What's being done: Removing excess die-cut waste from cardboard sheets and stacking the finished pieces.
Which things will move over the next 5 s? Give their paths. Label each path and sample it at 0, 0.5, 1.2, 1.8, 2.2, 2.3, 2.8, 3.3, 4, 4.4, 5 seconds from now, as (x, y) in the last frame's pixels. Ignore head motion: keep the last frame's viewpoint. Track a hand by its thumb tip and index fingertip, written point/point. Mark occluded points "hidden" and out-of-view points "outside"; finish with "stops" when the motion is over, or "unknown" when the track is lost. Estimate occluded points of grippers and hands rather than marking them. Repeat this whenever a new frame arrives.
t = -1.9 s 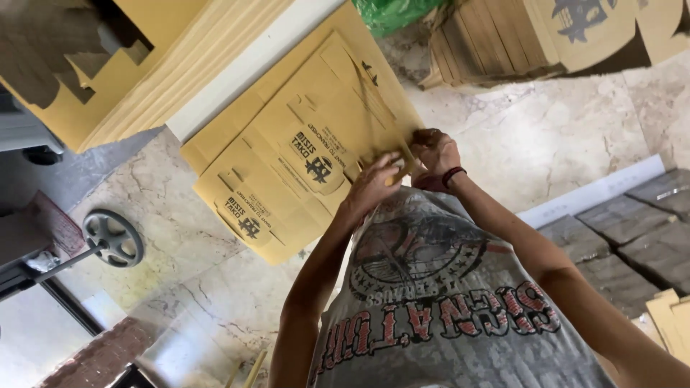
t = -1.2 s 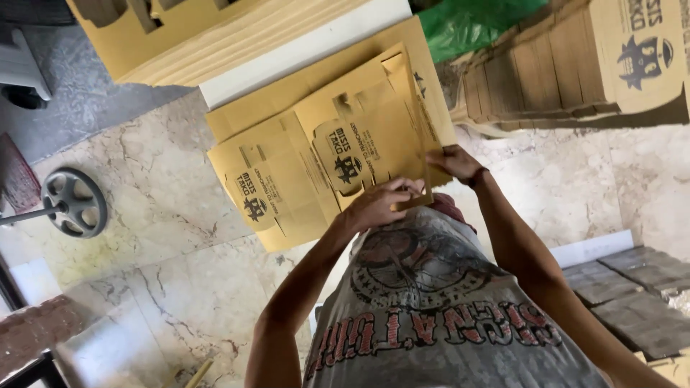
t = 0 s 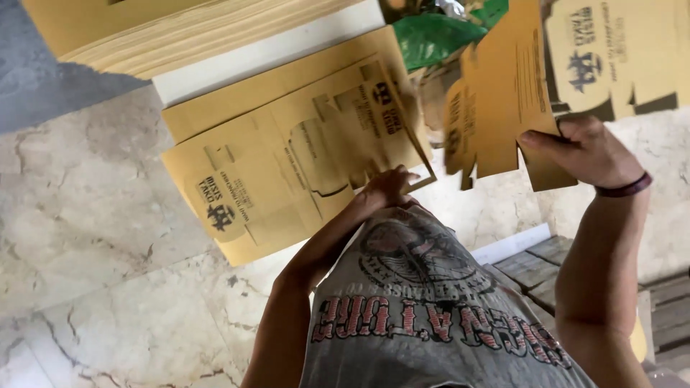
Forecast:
printed die-cut cardboard box blank: (501, 97) (548, 58) (546, 51) (561, 45) stops
printed die-cut cardboard box blank: (248, 189) (248, 189) (248, 189) (248, 189) (257, 181) (259, 185) (263, 187) (261, 183) (272, 165) stops
cardboard waste frame with cut-outs: (291, 167) (299, 156) (299, 156) (299, 156) (301, 158) (302, 162) (308, 165) (310, 156) (320, 143) stops
left hand: (416, 199)/(421, 173) (489, 88)/(482, 69) (547, 18)/outside (433, 89)/(433, 43) (227, 241)/(208, 264) (227, 251)/(219, 256) (233, 249)/(217, 237) (228, 248)/(223, 237) (251, 223)/(208, 220) (334, 179)/(285, 152) (321, 185)/(285, 150)
right hand: (527, 145)/(541, 152) (689, 109)/(686, 115) (684, 91)/outside outside (408, 181)/(401, 195) (385, 184)/(374, 194) (367, 196)/(373, 187) (375, 179)/(378, 175) (366, 183)/(355, 181) (350, 185)/(347, 184) (343, 195)/(338, 197)

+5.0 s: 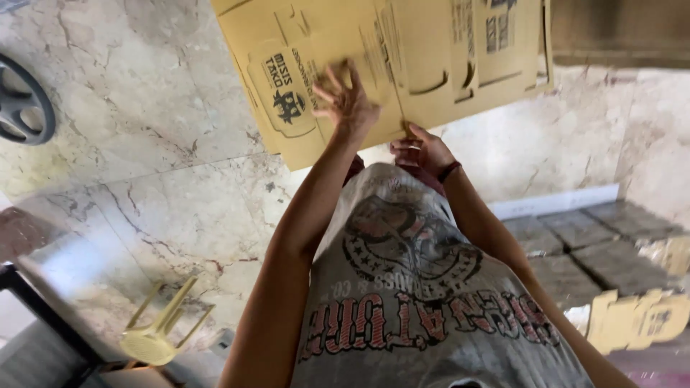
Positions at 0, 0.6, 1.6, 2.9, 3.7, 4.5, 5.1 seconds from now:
printed die-cut cardboard box blank: (329, 75) (326, 75) (339, 78) (327, 73) (335, 73) (355, 77) (355, 77)
cardboard waste frame with cut-outs: (394, 59) (389, 68) (398, 70) (397, 48) (398, 43) (458, 7) (449, 87)
left hand: (383, 107)/(348, 55) (389, 112)/(356, 54) (320, 107)/(366, 84) (348, 167)/(334, 124) (293, 136)/(291, 141) (194, 78)/(155, 39) (208, 119)/(184, 77)
right hand: (409, 124)/(400, 123) (370, 135)/(372, 140) (342, 130)/(346, 130) (456, 115)/(447, 117) outside outside outside

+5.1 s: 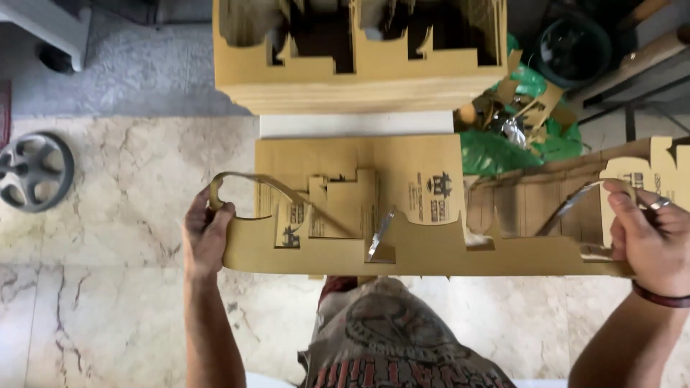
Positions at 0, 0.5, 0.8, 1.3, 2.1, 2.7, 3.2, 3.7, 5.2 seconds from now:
printed die-cut cardboard box blank: (334, 210) (334, 210) (334, 210) (334, 210) (334, 210) (335, 231) (381, 190) outside (640, 204)
cardboard waste frame with cut-outs: (388, 226) outside outside outside (284, 35) stops
left hand: (227, 205)/(224, 179) outside (229, 21)/(212, 2) (260, 83)/(265, 24) (283, 184)/(251, 160) (286, 230)/(282, 217) (323, 214)/(311, 191) (616, 205)/(597, 149) (441, 171)/(442, 151)

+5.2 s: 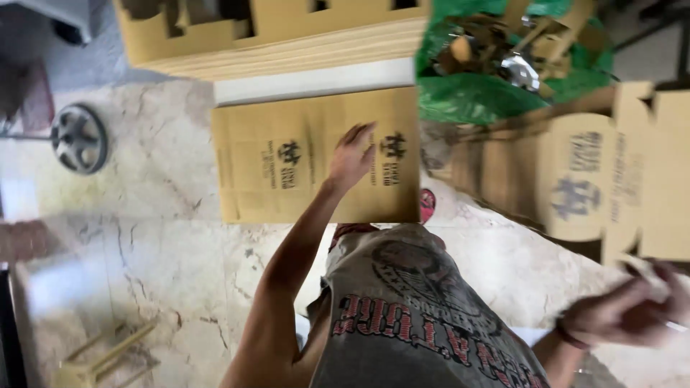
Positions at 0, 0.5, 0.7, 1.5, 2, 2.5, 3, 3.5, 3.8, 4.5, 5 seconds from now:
full cardboard sheet with two logos: (318, 158) (317, 152) (313, 148) (310, 148) (311, 147) (301, 146) (304, 144) (309, 148) (298, 139) (307, 147) (312, 152)
left hand: (375, 143)/(375, 121) (226, 139)/(211, 122) (219, 111)/(214, 95) (222, 108)/(219, 100) (218, 107)/(224, 102) (201, 105)/(205, 98) (209, 157)/(220, 156) (216, 197)/(224, 189) (191, 188)/(213, 185) (232, 205)/(243, 196) (278, 199)/(283, 194)
right hand: (646, 275)/(627, 267) (424, 204)/(433, 201) (417, 202)/(427, 205) (405, 198)/(423, 201) (406, 199)/(422, 202) (408, 200)/(427, 203) (406, 198)/(423, 201) (407, 197)/(427, 200) (399, 194)/(421, 198) (403, 196)/(428, 199) (403, 215)/(388, 230)

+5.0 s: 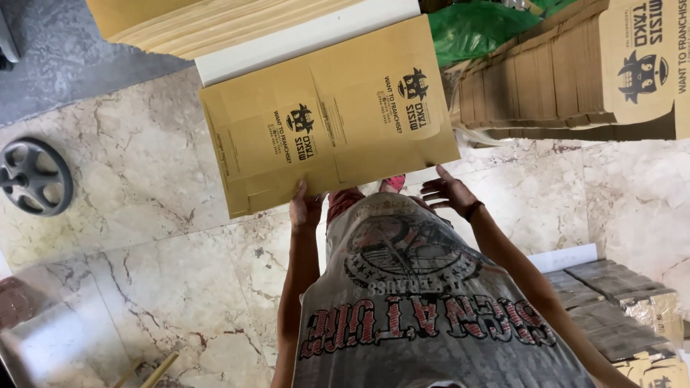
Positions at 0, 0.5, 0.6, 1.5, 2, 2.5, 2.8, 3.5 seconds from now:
full cardboard sheet with two logos: (332, 116) (313, 117) (309, 114) (322, 132) (325, 127) (324, 132) (323, 130) (330, 157)
left hand: (303, 177)/(305, 172) (278, 167)/(276, 161) (274, 174)/(274, 168) (408, 144)/(377, 100) (384, 143)/(390, 96) (395, 147)/(412, 112) (392, 152)/(414, 112) (309, 110)/(300, 79)
right hand: (441, 160)/(423, 183) (438, 127)/(444, 110) (432, 130)/(440, 114) (416, 153)/(427, 164) (422, 149)/(432, 155) (397, 65)/(405, 74) (392, 65)/(403, 83) (345, 214)/(347, 214)

